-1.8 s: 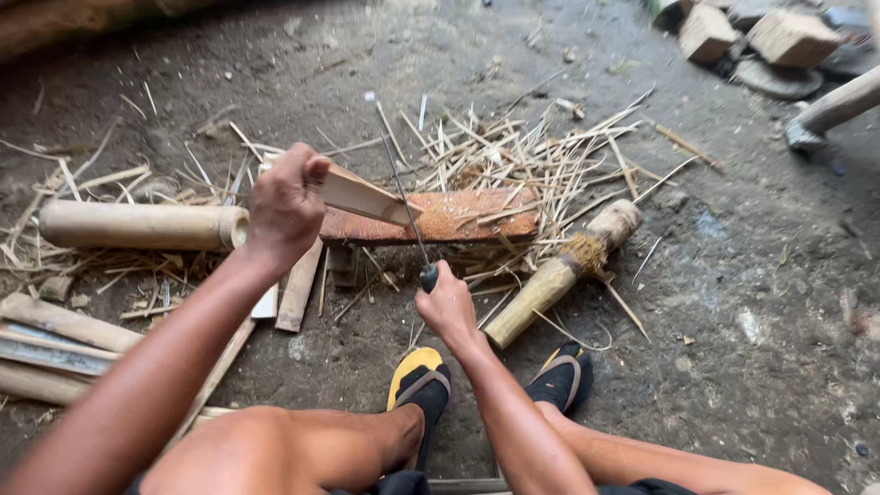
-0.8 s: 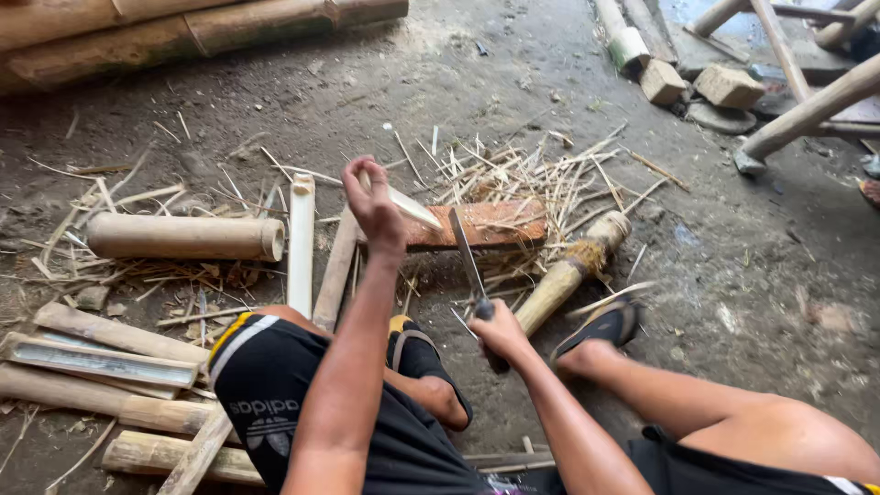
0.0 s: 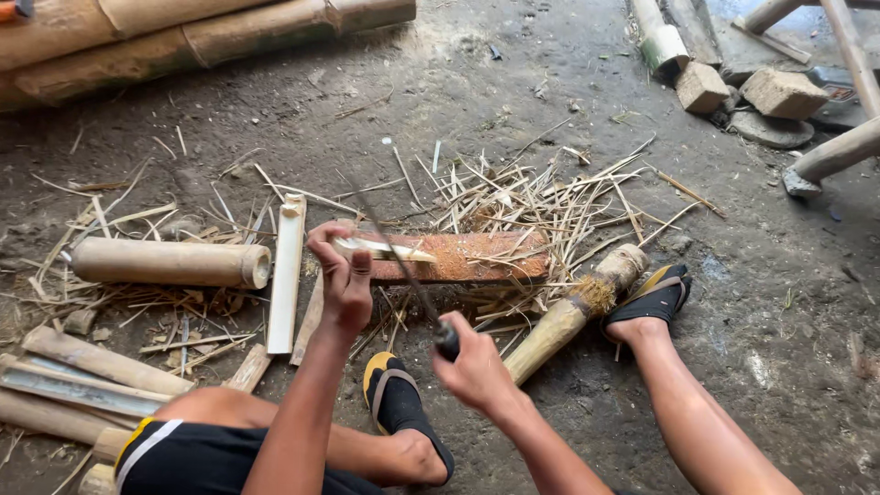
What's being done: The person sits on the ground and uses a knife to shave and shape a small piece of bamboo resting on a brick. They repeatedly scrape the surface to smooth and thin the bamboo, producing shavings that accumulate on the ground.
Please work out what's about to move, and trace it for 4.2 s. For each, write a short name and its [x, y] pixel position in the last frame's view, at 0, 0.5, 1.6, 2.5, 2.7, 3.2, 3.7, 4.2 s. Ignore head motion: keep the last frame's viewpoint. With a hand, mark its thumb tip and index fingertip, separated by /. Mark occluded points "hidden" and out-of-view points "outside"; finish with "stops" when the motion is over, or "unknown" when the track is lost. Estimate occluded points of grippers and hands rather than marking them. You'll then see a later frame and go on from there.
machete knife with black handle: [406, 268] [426, 272] [394, 262] [400, 247] [430, 250] [411, 256] [445, 276] [479, 301]
split bamboo strip: [382, 250] [366, 251] [371, 249] [367, 232] [370, 235] [333, 236] [360, 243] [431, 301]
left hand: [357, 247]/[343, 232] [357, 248]/[335, 243] [368, 243]/[348, 241] [372, 235]/[349, 231] [358, 229]/[335, 227] [345, 230]/[327, 229] [346, 230]/[330, 232] [450, 286]/[453, 280]
right hand: [437, 350]/[442, 334] [448, 347]/[455, 331] [421, 336]/[426, 315] [420, 333]/[429, 318] [445, 324]/[451, 311] [428, 342]/[436, 324] [452, 342]/[461, 330] [475, 362]/[483, 350]

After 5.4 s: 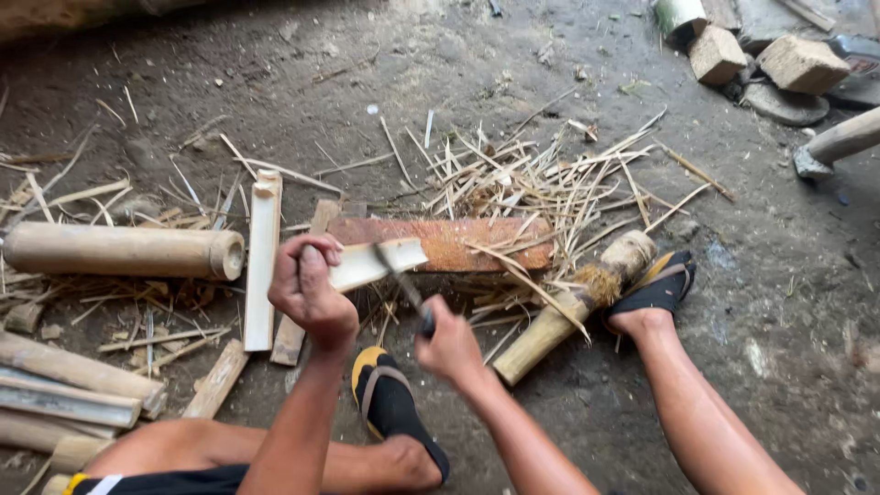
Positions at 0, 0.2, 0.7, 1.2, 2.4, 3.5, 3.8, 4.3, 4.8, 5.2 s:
machete knife with black handle: [404, 282] [418, 244] [391, 261] [418, 264] [388, 297] [407, 276] [431, 269] [429, 271] [431, 276] [443, 259]
split bamboo strip: [363, 263] [363, 254] [368, 254] [361, 252] [387, 298] [352, 282] [360, 285] [350, 291] [352, 275] [359, 271]
left hand: [307, 243]/[325, 239] [308, 240]/[325, 240] [321, 235]/[339, 233] [305, 240]/[324, 234] [380, 301]/[364, 299] [333, 280]/[323, 288] [325, 281]/[319, 286] [311, 286]/[309, 291] [304, 272]/[305, 278] [313, 270]/[309, 281]
right hand: [428, 327]/[431, 314] [434, 316]/[442, 303] [423, 342]/[430, 325] [438, 331]/[442, 323] [434, 377]/[440, 355] [435, 359]/[440, 336] [456, 339]/[460, 322] [456, 336]/[459, 320] [461, 340]/[461, 321] [460, 329]/[464, 313]

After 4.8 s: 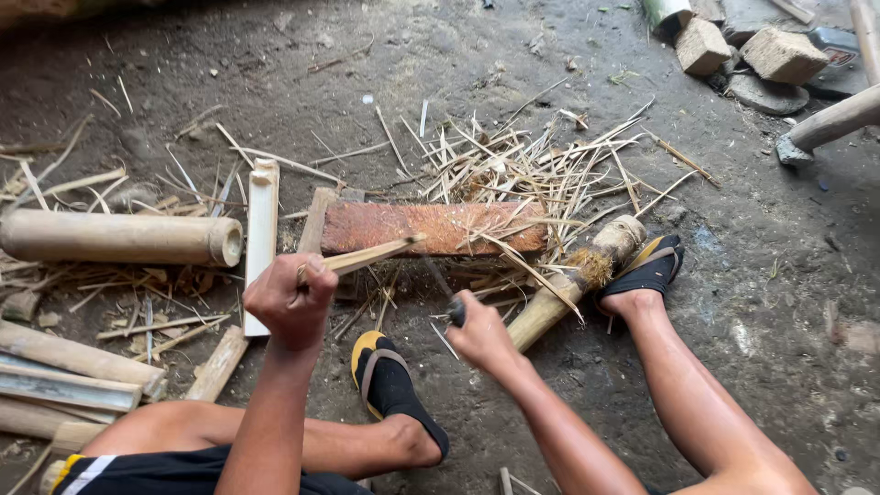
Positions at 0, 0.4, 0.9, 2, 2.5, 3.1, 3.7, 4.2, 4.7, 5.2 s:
machete knife with black handle: [430, 267] [442, 250] [443, 270] [412, 237] [435, 255] [387, 243] [403, 245] [433, 249] [423, 233] [422, 229]
split bamboo strip: [360, 258] [368, 254] [365, 254] [384, 228] [378, 234] [367, 235] [363, 237] [364, 225] [361, 224] [340, 223]
left hand: [314, 254]/[315, 262] [324, 252]/[319, 264] [318, 231]/[315, 246] [383, 224]/[364, 212] [367, 226]/[347, 214] [368, 231]/[342, 218] [342, 224]/[329, 219] [331, 216]/[318, 209] [329, 215]/[307, 209] [350, 210]/[297, 202]
right hand: [460, 329]/[460, 311] [459, 318]/[462, 303] [457, 324]/[462, 309] [429, 323]/[439, 305] [451, 321]/[456, 306] [421, 335]/[429, 319] [425, 323]/[431, 313] [444, 320]/[451, 310] [438, 313]/[442, 298] [450, 312]/[454, 299]

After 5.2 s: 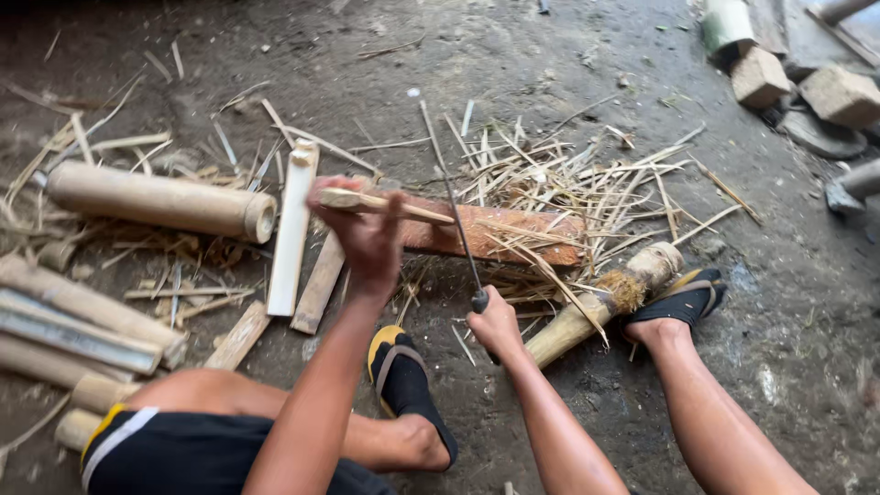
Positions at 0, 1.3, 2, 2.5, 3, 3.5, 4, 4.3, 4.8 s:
machete knife with black handle: [457, 220] [373, 270] [466, 220] [477, 225] [535, 209] [528, 218] [491, 238] [485, 258] [456, 237]
split bamboo strip: [382, 205] [240, 330] stops
split bamboo strip: [291, 228] [295, 204] [408, 186] [492, 218] [506, 211] [498, 213] [490, 215] [460, 209] [471, 238]
left hand: [396, 193]/[343, 179] [293, 272]/[274, 263] [378, 149]/[389, 142] [480, 151]/[491, 151] [488, 152]/[495, 156] [491, 152]/[498, 158] [469, 169]/[473, 167] [436, 185]/[441, 167] [441, 243]/[433, 234]
right hand: [473, 307]/[479, 295] [391, 343]/[401, 324] [466, 311]/[481, 298] [466, 301]/[483, 295] [490, 260]/[498, 258] [477, 268]/[487, 272] [475, 284]/[486, 281] [482, 320]/[494, 310] [467, 328]/[481, 311]

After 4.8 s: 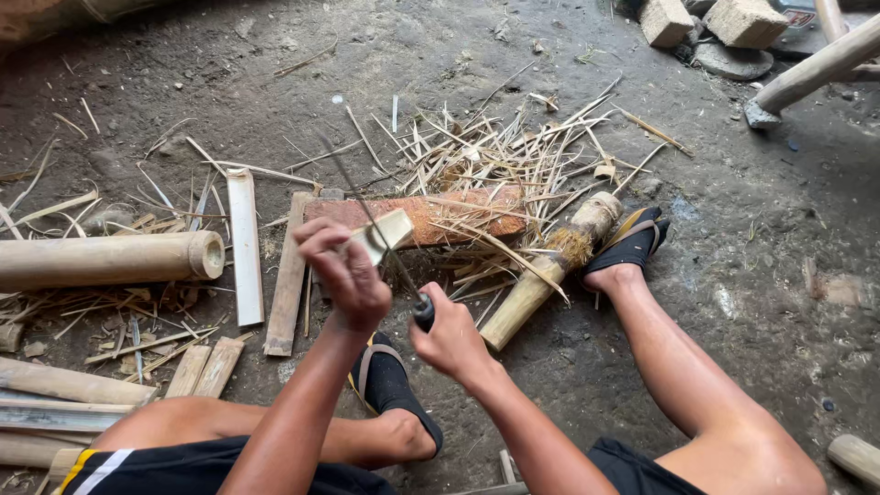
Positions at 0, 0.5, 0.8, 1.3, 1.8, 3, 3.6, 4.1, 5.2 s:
machete knife with black handle: [382, 241] [382, 256] [397, 240] [391, 258] [412, 261] [354, 235] [400, 214] [400, 251] [383, 291]
split bamboo strip: [381, 235] [375, 234] [358, 237] [351, 225] [358, 225] [371, 236] [351, 228] [341, 237] [381, 269]
left hand: [355, 246]/[345, 239] [341, 239]/[333, 234] [327, 234]/[317, 227] [322, 232]/[308, 222] [325, 226]/[313, 218] [330, 237]/[330, 231] [308, 222]/[315, 219] [304, 206]/[302, 202] [370, 299]/[358, 299]
right hand: [410, 322]/[422, 304] [410, 323]/[415, 302] [417, 310]/[428, 296] [410, 309]/[417, 295] [425, 312]/[436, 296] [399, 326]/[404, 303] [419, 291]/[426, 278] [424, 304]/[431, 293] [433, 346]/[441, 327]

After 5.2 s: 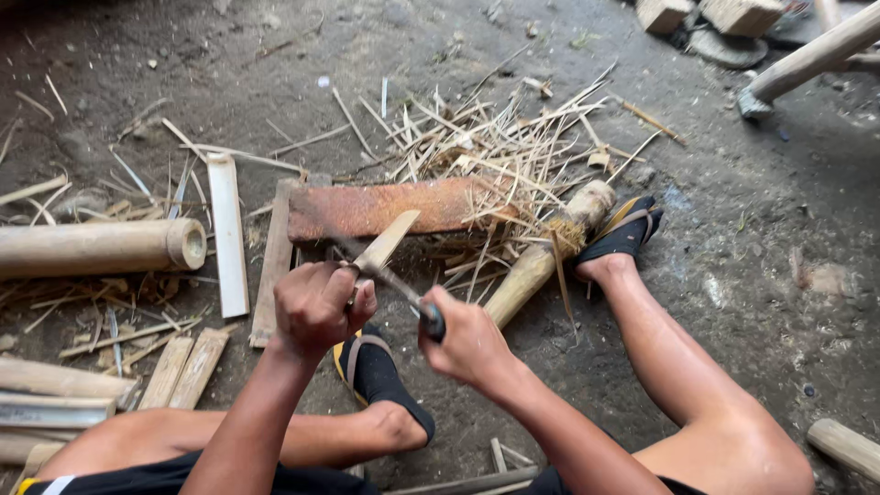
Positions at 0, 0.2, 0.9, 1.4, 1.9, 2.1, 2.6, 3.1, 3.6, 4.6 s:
machete knife with black handle: [378, 271] [393, 233] [393, 227] [379, 249] [377, 251] [405, 231] [330, 253] [429, 244] [433, 236] [447, 251]
split bamboo strip: [380, 249] [383, 252] [386, 231] [373, 228] [372, 227] [372, 235] [366, 234] [353, 239] [355, 242] [384, 208]
left hand: [368, 280]/[356, 279] [370, 277]/[355, 280] [381, 255]/[368, 260] [348, 240]/[341, 258] [346, 256]/[337, 261] [352, 259]/[338, 263] [331, 259]/[320, 267] [312, 259]/[309, 269] [315, 252]/[307, 261] [356, 185]/[363, 184]
right hand: [430, 325]/[438, 306] [429, 318]/[433, 297] [425, 318]/[431, 299] [430, 312]/[433, 297] [425, 321]/[433, 302] [424, 303]/[436, 290] [414, 318]/[414, 296] [443, 287]/[449, 280] [448, 282]/[455, 269] [443, 307]/[450, 305]

